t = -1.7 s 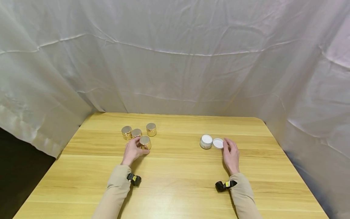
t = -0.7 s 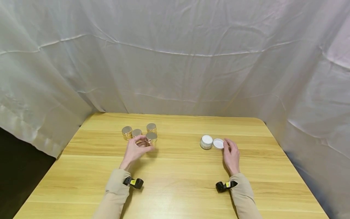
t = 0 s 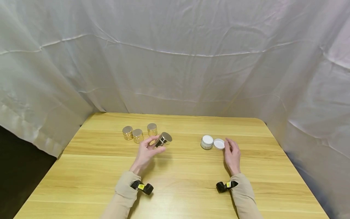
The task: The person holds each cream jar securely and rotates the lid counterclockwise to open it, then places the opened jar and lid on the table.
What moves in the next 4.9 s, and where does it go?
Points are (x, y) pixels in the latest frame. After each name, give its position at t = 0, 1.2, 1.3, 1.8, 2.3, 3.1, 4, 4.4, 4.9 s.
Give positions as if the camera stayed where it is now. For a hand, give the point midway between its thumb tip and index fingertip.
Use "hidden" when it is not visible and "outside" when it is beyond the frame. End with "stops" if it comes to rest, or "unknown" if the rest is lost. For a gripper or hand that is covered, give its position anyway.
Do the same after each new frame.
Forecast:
small gold cream jar: (162, 141) (176, 148) (176, 149) (178, 150) stops
gold jar lid with white lining: (166, 137) (180, 145) (181, 146) (183, 148) (184, 151) stops
left hand: (164, 144) (176, 145) (176, 145) (179, 147) (181, 149) stops
right hand: (227, 140) (226, 136) (223, 135) (195, 141) (184, 148) stops

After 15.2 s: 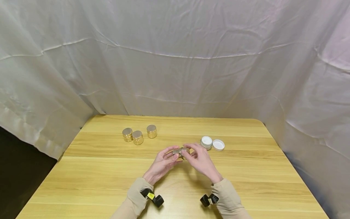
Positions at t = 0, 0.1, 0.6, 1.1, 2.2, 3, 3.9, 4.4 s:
gold jar lid with white lining: (184, 153) (184, 153) (184, 152) (186, 151) (193, 152) (192, 153) (192, 149) (192, 145)
right hand: (183, 149) (183, 149) (182, 151) (185, 152) (191, 151) (191, 152) (192, 147) (193, 142)

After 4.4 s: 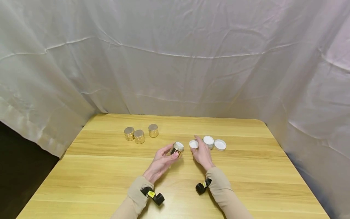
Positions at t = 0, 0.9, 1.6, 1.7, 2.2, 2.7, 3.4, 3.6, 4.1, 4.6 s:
small gold cream jar: (177, 150) (174, 148) (176, 144) (176, 144) (179, 143) (181, 143) stops
left hand: (179, 150) (176, 149) (178, 145) (179, 145) (178, 139) (178, 139) (179, 141) (178, 143) (167, 139) (158, 136)
right hand: (194, 142) (194, 148) stops

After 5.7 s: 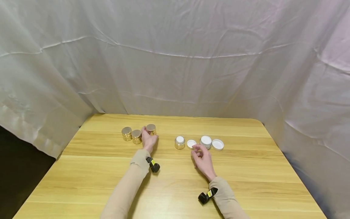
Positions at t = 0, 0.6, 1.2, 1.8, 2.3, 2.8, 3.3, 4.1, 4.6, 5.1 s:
gold cream jar with lid: (151, 130) (151, 130) (156, 130) (159, 135) (163, 138) (167, 140) (168, 141) (178, 150) stops
left hand: (152, 132) (150, 130) (157, 130) (161, 135) (166, 141) (168, 140) (169, 143) (178, 147) stops
right hand: (193, 150) (193, 150) (193, 150) (192, 150) (193, 150) (192, 150) (192, 150) (182, 146) stops

